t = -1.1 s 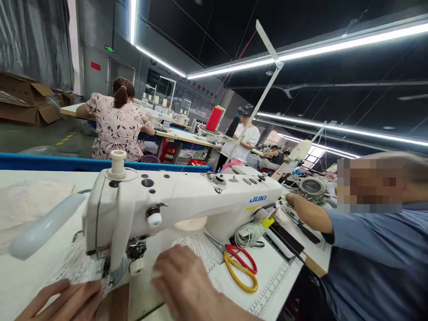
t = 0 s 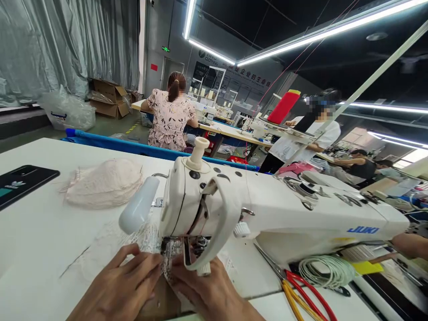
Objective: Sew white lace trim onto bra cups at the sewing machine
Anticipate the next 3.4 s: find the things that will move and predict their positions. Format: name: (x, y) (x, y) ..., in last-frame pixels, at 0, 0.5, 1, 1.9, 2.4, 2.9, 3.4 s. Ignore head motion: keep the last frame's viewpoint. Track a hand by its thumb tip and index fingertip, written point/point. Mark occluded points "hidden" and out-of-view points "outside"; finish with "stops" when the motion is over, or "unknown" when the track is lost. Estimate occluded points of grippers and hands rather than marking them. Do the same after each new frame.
left hand: (150, 272)/(163, 276) (153, 278)/(163, 279) (154, 271)/(164, 275) (155, 271)/(163, 278) (164, 271)/(161, 275) stops

